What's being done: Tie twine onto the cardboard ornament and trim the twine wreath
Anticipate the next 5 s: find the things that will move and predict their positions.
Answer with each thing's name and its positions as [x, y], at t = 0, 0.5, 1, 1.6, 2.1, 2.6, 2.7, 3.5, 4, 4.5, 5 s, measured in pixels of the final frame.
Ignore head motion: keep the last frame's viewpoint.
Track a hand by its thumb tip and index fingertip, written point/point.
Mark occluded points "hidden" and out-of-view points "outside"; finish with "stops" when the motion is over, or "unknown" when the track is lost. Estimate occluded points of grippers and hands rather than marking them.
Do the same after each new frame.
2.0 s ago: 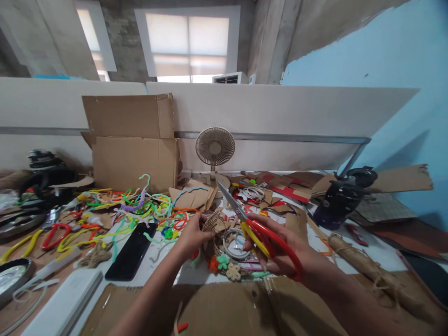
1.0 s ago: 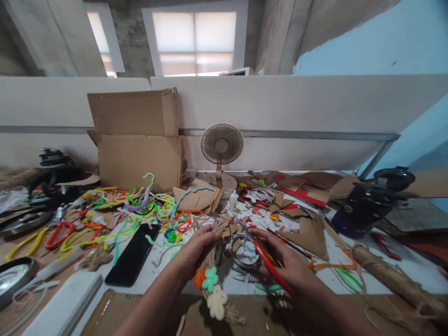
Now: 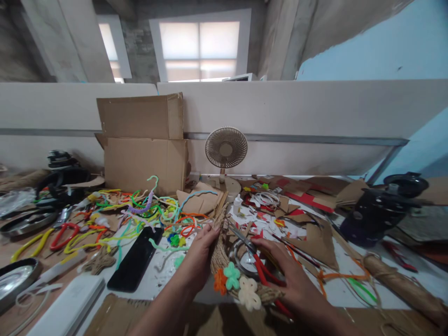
twine-covered crescent ornament with flowers: [227, 271] [228, 272] [233, 277] [238, 281] [239, 283] [238, 283] [237, 283] [242, 289] [240, 286] [237, 282] [236, 283]
left hand: [227, 228]/[224, 224] [231, 231]/[226, 229] [233, 235]/[229, 232] [236, 239]/[233, 231] [236, 238]/[233, 230] [235, 237]/[232, 231] [235, 237]/[232, 230] [239, 243]/[238, 234] [237, 240]/[235, 234] stops
right hand: [257, 278]/[249, 244] [255, 280]/[248, 245] [258, 278]/[250, 243] [261, 273]/[252, 245] [262, 272]/[253, 246] [263, 269]/[254, 246] [263, 269]/[254, 246] [263, 268]/[257, 247] [263, 267]/[256, 248] [264, 270]/[254, 247] [260, 270]/[252, 249]

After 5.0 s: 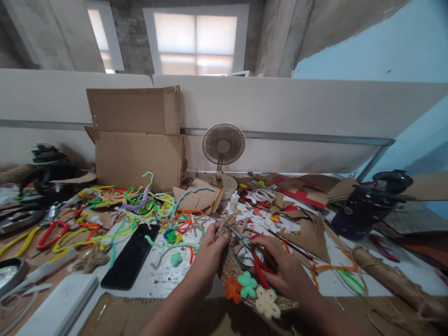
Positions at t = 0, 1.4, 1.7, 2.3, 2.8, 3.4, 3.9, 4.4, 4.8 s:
red and yellow scissors: [253, 252] [256, 250] [258, 249] [256, 249] [256, 252] [259, 254] [269, 243] [268, 243] [264, 253]
right hand: [257, 265]/[249, 244] [260, 260]/[256, 240] [262, 261]/[256, 240] [263, 261]/[254, 242] [260, 262]/[253, 241] [259, 261]/[253, 242] [262, 250]/[263, 233] [262, 252]/[261, 234] [258, 260]/[250, 245]

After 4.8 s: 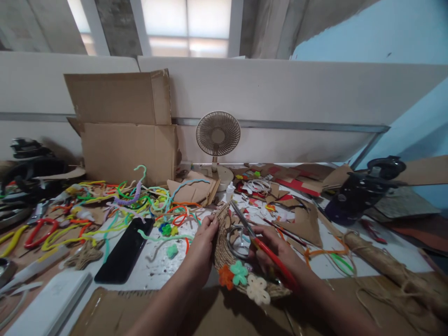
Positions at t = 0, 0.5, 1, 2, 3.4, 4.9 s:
red and yellow scissors: [259, 243] [254, 256] [258, 250] [252, 242] [251, 244] [269, 232]
twine-covered crescent ornament with flowers: [228, 265] [228, 263] [226, 254] [224, 256] [227, 258] [219, 261]
left hand: [225, 217]/[223, 219] [222, 218]/[223, 218] [229, 232]/[226, 217] [228, 235]/[230, 214] [230, 238]/[231, 215] [231, 226]/[227, 218]
right hand: [252, 249]/[245, 235] [256, 291]/[244, 249] [255, 269]/[247, 238] [255, 256]/[247, 232] [252, 261]/[245, 236] [258, 237]/[260, 220]

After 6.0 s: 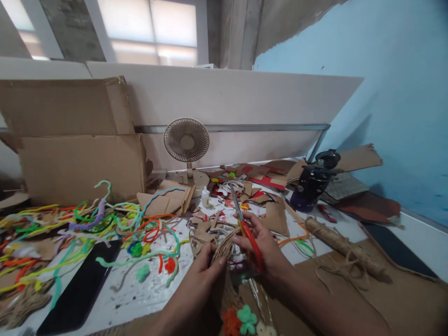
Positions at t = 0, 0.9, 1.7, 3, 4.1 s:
red and yellow scissors: [246, 230] [236, 240] [229, 249] [227, 250] [230, 247]
twine-covered crescent ornament with flowers: [227, 294] [217, 304] [189, 304] [210, 301] [205, 302]
left hand: [231, 255]/[228, 248] [230, 256]/[225, 248] [204, 233]/[200, 239] [208, 238]/[206, 238] [201, 232]/[199, 239]
right hand: [231, 240]/[236, 218] [223, 255]/[228, 229] [228, 264]/[223, 240] [227, 261]/[221, 239] [222, 260]/[222, 240]

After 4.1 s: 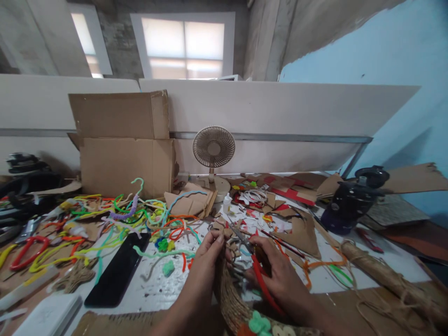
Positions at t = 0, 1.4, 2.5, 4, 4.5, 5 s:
red and yellow scissors: [255, 257] [253, 258] [252, 253] [266, 249] [276, 241] [278, 239]
twine-covered crescent ornament with flowers: [232, 306] [235, 311] [225, 309] [220, 309] stops
left hand: [229, 236]/[225, 243] [235, 241]/[231, 242] [207, 227]/[208, 225] [212, 234]/[208, 261] unknown
right hand: [247, 268]/[246, 248] [251, 264]/[246, 245] [258, 261]/[248, 240] [263, 248]/[254, 230] [267, 236]/[264, 221] [269, 236]/[266, 221]

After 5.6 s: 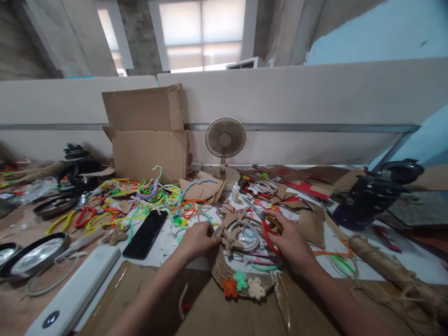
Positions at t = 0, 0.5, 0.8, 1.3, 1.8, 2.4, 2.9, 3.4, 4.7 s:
red and yellow scissors: [267, 222] [259, 227] [261, 229] [292, 228] [304, 240] [304, 240] [304, 240] [304, 240] hidden
twine-covered crescent ornament with flowers: [224, 277] [220, 256] [215, 258] [204, 251] [221, 232] [248, 183] [252, 179] [242, 188] [250, 218]
left hand: [219, 239]/[212, 238] [217, 225]/[212, 225] [215, 221]/[210, 225] [211, 211]/[209, 211] [226, 196]/[224, 196] [219, 179]/[225, 186] [232, 176]/[237, 186] [206, 153]/[197, 156] [235, 103]/[245, 98]
right hand: [265, 228]/[262, 213] [261, 233]/[258, 217] [260, 232]/[259, 217] [295, 227]/[288, 215] [240, 241]/[233, 232] [263, 199]/[254, 193] [266, 194]/[253, 189] [258, 202]/[250, 200] [260, 186]/[246, 178]

